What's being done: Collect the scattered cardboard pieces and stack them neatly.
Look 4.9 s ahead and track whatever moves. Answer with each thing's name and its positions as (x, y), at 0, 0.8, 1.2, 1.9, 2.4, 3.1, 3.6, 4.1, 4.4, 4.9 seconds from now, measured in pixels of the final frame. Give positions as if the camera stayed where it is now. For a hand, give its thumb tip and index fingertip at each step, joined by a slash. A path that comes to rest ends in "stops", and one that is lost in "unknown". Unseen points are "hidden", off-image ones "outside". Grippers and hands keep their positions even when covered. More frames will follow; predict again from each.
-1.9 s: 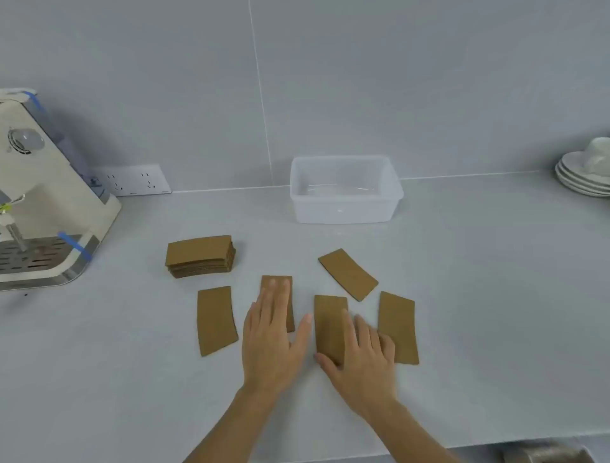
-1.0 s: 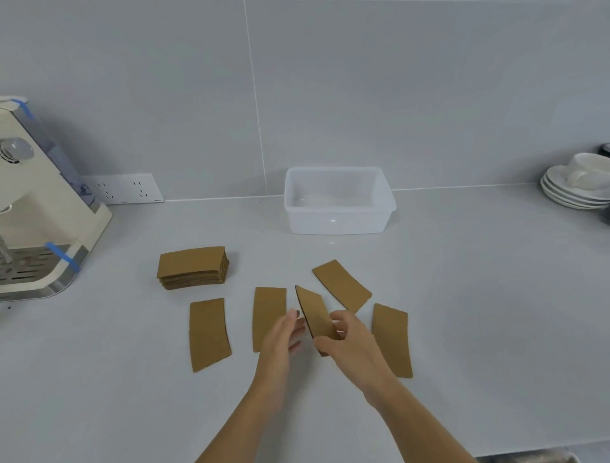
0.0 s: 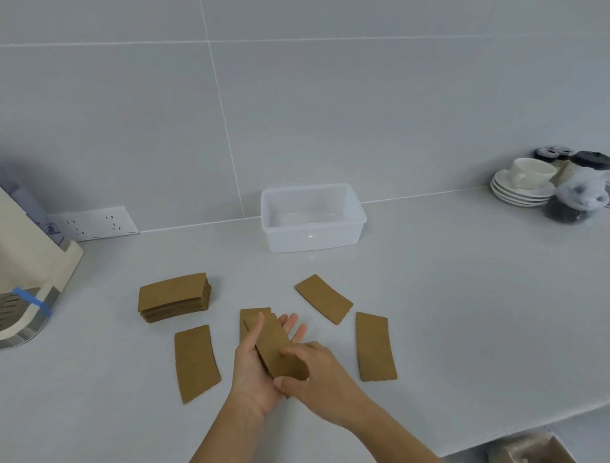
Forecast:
brown cardboard sleeve: (273, 348) (283, 362) (282, 366) (267, 362) (257, 350) hidden hidden hidden hidden hidden
brown cardboard sleeve: (376, 347) (376, 347) (369, 343) (360, 313) (278, 330) (296, 301) (302, 303) (296, 304) (293, 303) (278, 295)
brown cardboard sleeve: (324, 299) (324, 299) (324, 299) (324, 299) (324, 299) (324, 299) (324, 299) (318, 297) (320, 293) (313, 276)
left hand: (267, 311)/(295, 313) (272, 320)/(296, 322) (270, 325)/(294, 327) (254, 319)/(279, 318) (244, 311)/(283, 311) (279, 284)/(296, 281) (274, 281)/(285, 279) (264, 283)/(278, 280) (264, 281)/(277, 279) (250, 269)/(272, 273)
right hand: (275, 373)/(275, 344) (349, 352)/(386, 320) (355, 353)/(377, 331) (354, 328)/(373, 301) (274, 353)/(282, 323) (288, 327)/(287, 308) (327, 289)/(332, 274) (318, 315)/(331, 300) (328, 317)/(338, 312) (312, 282)/(324, 282)

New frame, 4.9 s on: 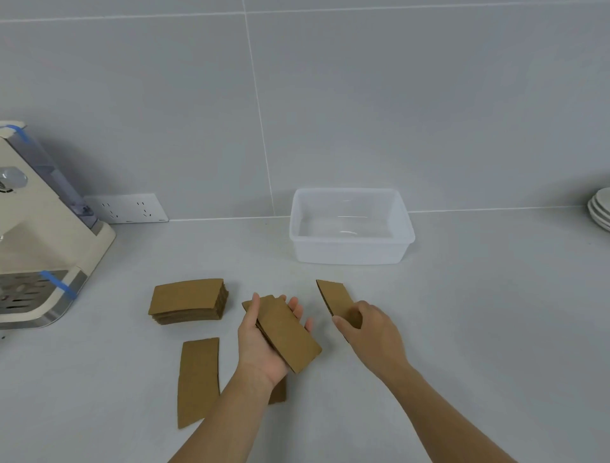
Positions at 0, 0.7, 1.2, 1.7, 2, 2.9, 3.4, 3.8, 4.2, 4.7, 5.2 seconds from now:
brown cardboard sleeve: (338, 303) (237, 325) (217, 343) (200, 350) (200, 352) (175, 352) hidden hidden hidden hidden hidden
brown cardboard sleeve: (278, 391) (278, 391) (278, 391) (278, 391) (237, 364) (123, 334) (75, 372) (61, 388) (60, 385) (65, 384) (68, 384)
brown cardboard sleeve: (198, 380) (198, 380) (198, 380) (198, 380) (198, 380) (198, 380) (198, 380) (198, 380) (198, 380) (201, 370) (205, 358)
left hand: (264, 289)/(291, 293) (204, 295)/(248, 298) (199, 309)/(225, 305) (176, 313)/(200, 307) (177, 315)/(199, 309) (148, 310)/(195, 306) (125, 325)/(170, 320) (131, 332)/(146, 331) (119, 334)/(132, 332) (113, 339)/(129, 334) (120, 333)/(141, 328)
right hand: (335, 312)/(350, 312) (229, 335)/(245, 316) (211, 349)/(225, 335) (233, 364)/(282, 316) (234, 391)/(271, 343) (179, 344)/(193, 308) (122, 391)/(143, 359) (143, 362)/(159, 344) (132, 387)/(207, 320) (169, 392)/(210, 335) (193, 381)/(204, 342)

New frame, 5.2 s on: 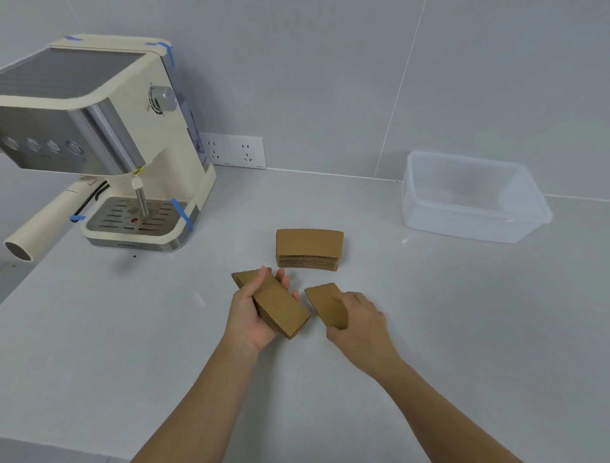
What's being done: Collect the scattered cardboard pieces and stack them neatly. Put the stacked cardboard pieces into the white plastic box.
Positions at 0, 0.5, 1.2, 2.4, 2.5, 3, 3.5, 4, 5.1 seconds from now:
brown cardboard sleeve: (279, 305) (285, 322) hidden hidden hidden hidden hidden hidden hidden
brown cardboard sleeve: (327, 305) (307, 273) (292, 316) (325, 292) (325, 289) (322, 282) (321, 257) (314, 233) hidden
left hand: (272, 268)/(276, 266) (271, 261)/(312, 269) (301, 289)/(312, 282) (305, 306)/(304, 299) (305, 300)/(308, 289) (290, 286)/(298, 271) (290, 259)/(288, 248) (286, 232)/(282, 226) (299, 229)/(280, 239)
right hand: (330, 324)/(333, 290) (296, 292)/(304, 270) (295, 304)/(293, 298) (342, 282)/(347, 263) (343, 281)/(347, 265) (345, 273)/(338, 256) (346, 251)/(352, 242) (334, 232)/(343, 229) (324, 232)/(339, 242)

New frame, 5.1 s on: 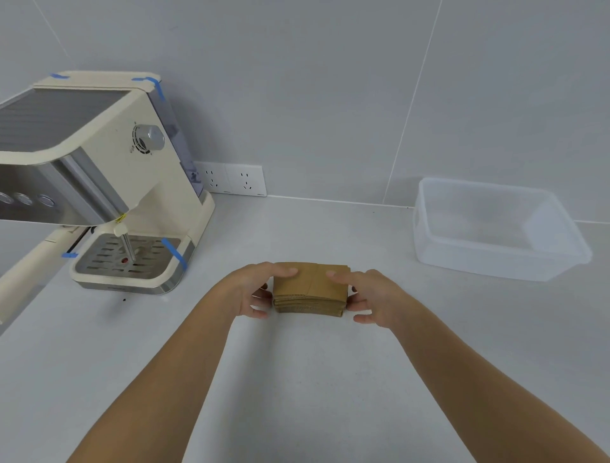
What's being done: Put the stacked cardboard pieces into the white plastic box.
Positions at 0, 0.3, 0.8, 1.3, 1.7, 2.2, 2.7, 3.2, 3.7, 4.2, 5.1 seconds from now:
stack of brown cardboard sleeves: (311, 288) (313, 291) (310, 316) (315, 326) (315, 332) (314, 333) (312, 334) (313, 333) (310, 323) (324, 308) (518, 201)
left hand: (298, 273)/(279, 279) (303, 291)/(292, 289) (304, 340)/(291, 297) (303, 357)/(291, 301) (311, 365)/(291, 302) (314, 374)/(285, 299) (300, 362)/(281, 304) (289, 364)/(283, 313) (282, 340)/(280, 310) (296, 319)/(293, 297) (462, 204)/(455, 198)
right hand: (326, 277)/(343, 283) (323, 284)/(334, 287) (326, 338)/(335, 303) (330, 351)/(332, 304) (332, 361)/(336, 304) (334, 365)/(334, 309) (335, 360)/(340, 298) (344, 361)/(337, 309) (344, 344)/(353, 316) (358, 322)/(369, 301) (541, 212)/(544, 215)

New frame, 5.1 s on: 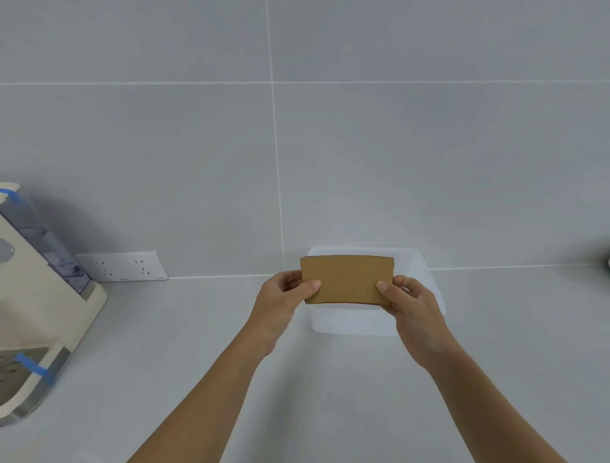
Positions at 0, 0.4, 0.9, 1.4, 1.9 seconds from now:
stack of brown cardboard sleeves: (347, 280) (371, 255) (364, 267) stops
left hand: (315, 282)/(314, 275) (349, 252)/(346, 260) (347, 260)/(341, 269) stops
right hand: (375, 283)/(381, 284) (394, 256)/(387, 259) (381, 262)/(384, 269) (381, 265)/(382, 275) (382, 265)/(382, 274)

